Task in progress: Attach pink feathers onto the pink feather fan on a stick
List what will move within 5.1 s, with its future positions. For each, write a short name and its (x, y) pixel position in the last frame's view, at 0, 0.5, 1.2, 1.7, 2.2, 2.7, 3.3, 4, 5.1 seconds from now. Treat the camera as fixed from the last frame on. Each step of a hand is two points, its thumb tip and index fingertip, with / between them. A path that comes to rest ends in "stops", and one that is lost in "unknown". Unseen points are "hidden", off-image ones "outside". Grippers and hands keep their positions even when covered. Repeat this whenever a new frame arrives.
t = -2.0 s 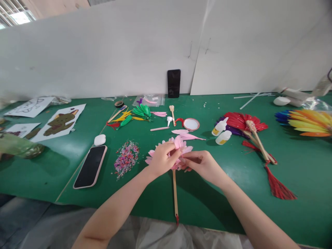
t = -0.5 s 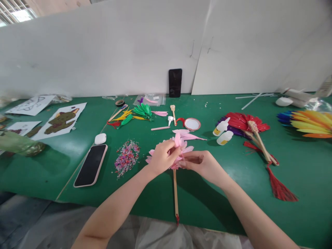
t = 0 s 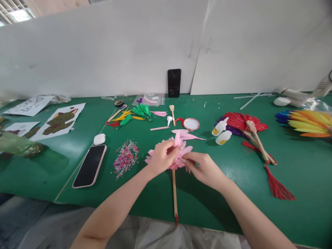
pink feather: (177, 141) (175, 138) (170, 142) (174, 159) (173, 159) (154, 142) (167, 142) (172, 138) (175, 137)
left hand: (182, 147)/(172, 155) (180, 144)/(174, 153) (180, 145)/(176, 154) (183, 156)/(183, 160) (184, 155)/(184, 161) (167, 140)/(165, 150) (179, 144)/(173, 152) (182, 146)/(177, 149) (143, 140)/(139, 147)
right hand: (184, 160)/(186, 169) (184, 157)/(187, 168) (188, 152)/(190, 164) (193, 147)/(191, 157) (196, 145)/(194, 156) (201, 144)/(199, 147) (184, 157)/(183, 160) (182, 156)/(185, 159) (183, 155)/(187, 159)

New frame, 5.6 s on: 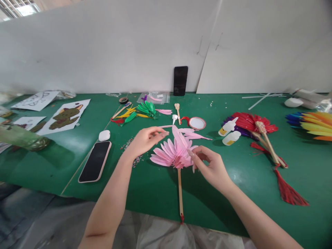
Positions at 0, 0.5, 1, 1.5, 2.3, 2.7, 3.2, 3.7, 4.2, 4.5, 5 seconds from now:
pink feather: (179, 138) (176, 140) (178, 140) (179, 138) (192, 128) (190, 129) (191, 128) (192, 128) (191, 128) stops
left hand: (166, 136)/(167, 136) (181, 140)/(178, 142) (165, 125)/(165, 130) (168, 127)/(168, 134) (187, 154)/(187, 151) (185, 151)/(184, 153) (186, 152)/(184, 153) (185, 151)/(187, 151) (184, 148)/(184, 151) (183, 147)/(183, 149) (148, 141)/(142, 142)
right hand: (187, 155)/(192, 159) (187, 158)/(192, 163) (188, 157)/(193, 161) (188, 156)/(194, 161) (199, 147)/(199, 151) (196, 149)/(197, 152) (197, 148)/(198, 152) (198, 148)/(199, 152) (198, 149)/(198, 152) stops

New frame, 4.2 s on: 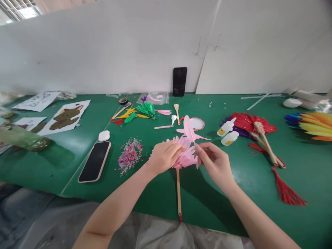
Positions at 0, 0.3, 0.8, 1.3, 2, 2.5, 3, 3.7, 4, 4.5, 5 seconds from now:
pink feather: (189, 129) (189, 129) (187, 130) (174, 136) (134, 123) (167, 143) (172, 145) stops
left hand: (182, 148)/(182, 151) (182, 148)/(182, 149) (147, 141)/(142, 142) (161, 135)/(163, 139) (140, 119)/(139, 122) (170, 140)/(166, 143) (176, 146)/(169, 148) (176, 145)/(170, 141) (170, 132)/(166, 137) (173, 138)/(170, 139) (169, 132)/(169, 138)
right hand: (196, 149)/(196, 152) (196, 148)/(196, 152) (194, 149)/(194, 153) (181, 151)/(184, 155) (132, 165)/(139, 168) (181, 180)/(176, 178) (180, 177)/(182, 159) (176, 181)/(179, 160) stops

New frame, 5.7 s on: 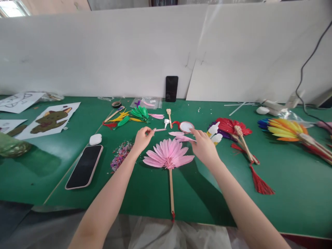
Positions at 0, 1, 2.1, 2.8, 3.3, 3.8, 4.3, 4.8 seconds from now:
pink feather: (182, 139) (168, 140) (164, 137) (157, 134) (164, 137) (167, 138) stops
pink feather: (187, 139) (174, 139) (195, 129) (188, 139) stops
left hand: (156, 130)/(153, 136) (173, 140)/(169, 149) (166, 136)/(165, 146) (159, 130)/(162, 138) (170, 136)/(167, 146) (175, 143)/(169, 148) stops
right hand: (193, 140)/(190, 131) (172, 149)/(176, 154) (192, 130)/(187, 138) (190, 133)/(193, 137) (174, 150)/(172, 155) (173, 158)/(171, 158) (173, 161)/(170, 156) (171, 158)/(169, 157)

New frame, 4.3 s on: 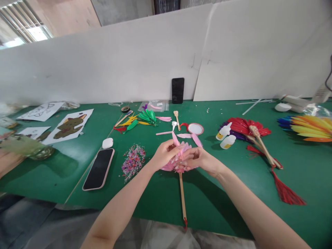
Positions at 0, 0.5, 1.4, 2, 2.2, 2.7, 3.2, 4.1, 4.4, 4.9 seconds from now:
pink feather: (176, 141) (176, 141) (173, 139) (168, 137) (152, 131) (155, 133) (158, 139) (163, 150) (165, 150) (166, 151)
left hand: (185, 146)/(178, 152) (183, 146)/(177, 153) (182, 143)/(176, 150) (175, 138)/(172, 146) (158, 129)/(157, 137) (160, 130)/(160, 138) unknown
right hand: (183, 165)/(180, 160) (181, 163)/(179, 161) (179, 160)/(178, 160) (181, 153)/(184, 157) (185, 147)/(187, 155) (169, 152)/(172, 153) (123, 164)/(116, 158) (180, 181)/(180, 163) (177, 180)/(177, 162) (175, 182)/(175, 162)

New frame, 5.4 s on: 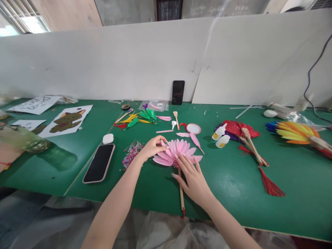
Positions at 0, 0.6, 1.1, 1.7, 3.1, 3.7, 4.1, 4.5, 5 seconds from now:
left hand: (169, 148)/(167, 143) (170, 150)/(167, 146) (169, 149)/(167, 145) (165, 148)/(164, 144) (163, 142)/(162, 143) (158, 135)/(159, 139) (153, 131)/(155, 136) stops

